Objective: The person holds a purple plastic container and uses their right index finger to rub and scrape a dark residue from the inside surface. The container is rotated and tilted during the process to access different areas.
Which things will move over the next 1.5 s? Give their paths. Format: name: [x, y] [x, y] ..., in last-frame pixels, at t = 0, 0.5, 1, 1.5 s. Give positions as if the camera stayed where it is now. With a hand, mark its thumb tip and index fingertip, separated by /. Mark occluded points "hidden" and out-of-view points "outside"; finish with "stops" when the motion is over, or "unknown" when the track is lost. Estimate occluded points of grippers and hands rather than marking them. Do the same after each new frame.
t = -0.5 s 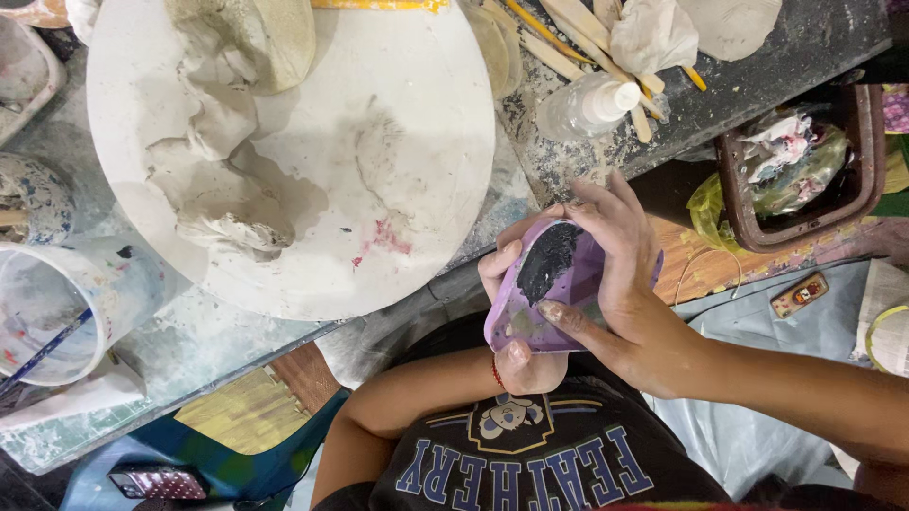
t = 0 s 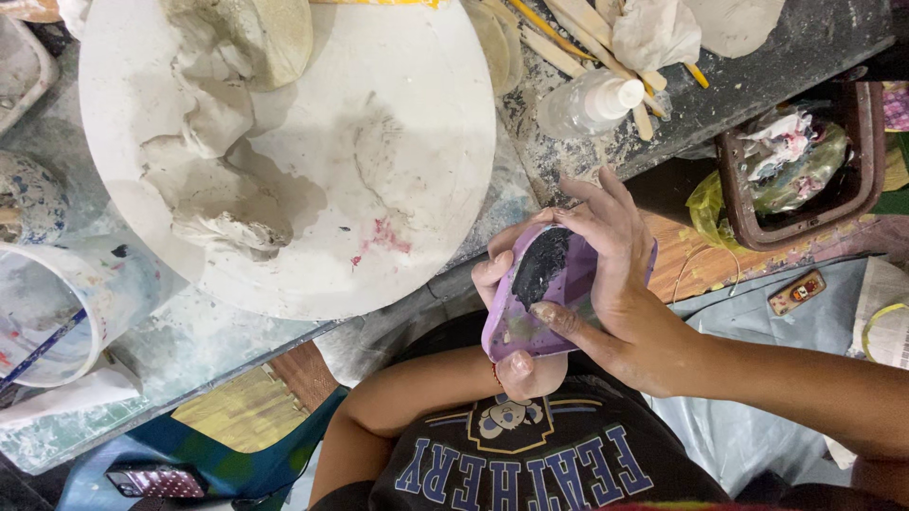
purple plastic container: [562, 291] [567, 292] [576, 295] [581, 296]
left hand: [520, 351]/[506, 253] [492, 307]/[519, 204] [505, 294]/[547, 201] [506, 296]/[548, 198]
right hand: [537, 313]/[560, 211] [572, 306]/[569, 283] [577, 278]/[575, 257] [578, 284]/[571, 259]

